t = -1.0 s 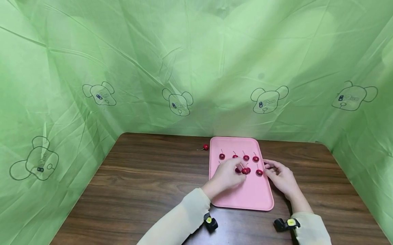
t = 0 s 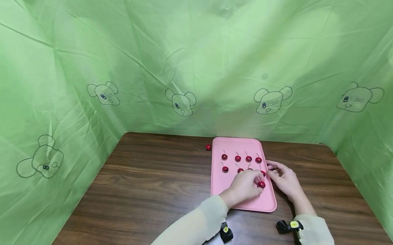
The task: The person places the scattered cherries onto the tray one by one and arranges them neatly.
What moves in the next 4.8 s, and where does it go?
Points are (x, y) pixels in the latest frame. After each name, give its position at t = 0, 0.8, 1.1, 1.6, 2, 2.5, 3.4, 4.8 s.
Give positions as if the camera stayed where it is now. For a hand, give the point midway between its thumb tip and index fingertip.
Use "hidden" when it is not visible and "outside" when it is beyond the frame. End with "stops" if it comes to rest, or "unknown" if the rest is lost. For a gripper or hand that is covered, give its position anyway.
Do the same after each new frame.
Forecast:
left hand: (263, 188) (265, 190) (265, 190) (266, 191) (266, 191) (264, 184) (227, 152) (205, 150)

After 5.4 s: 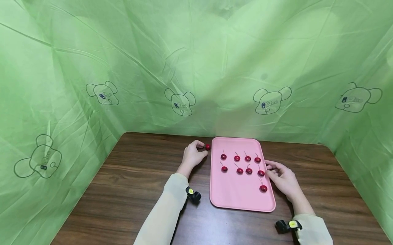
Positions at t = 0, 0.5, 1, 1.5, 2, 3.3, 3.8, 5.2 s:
red cherry with stem: (208, 147) (208, 146) (208, 146) (209, 148) (208, 149) (203, 149) (208, 148) (243, 173)
left hand: (204, 149) (205, 147) (207, 147) (209, 150) (208, 150) (204, 150) (208, 149) (246, 176)

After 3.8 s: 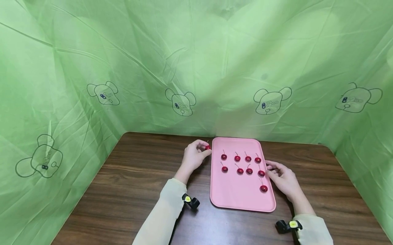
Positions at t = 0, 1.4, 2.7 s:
red cherry with stem: (208, 148) (243, 173) hidden
left hand: (209, 149) (246, 176) unknown

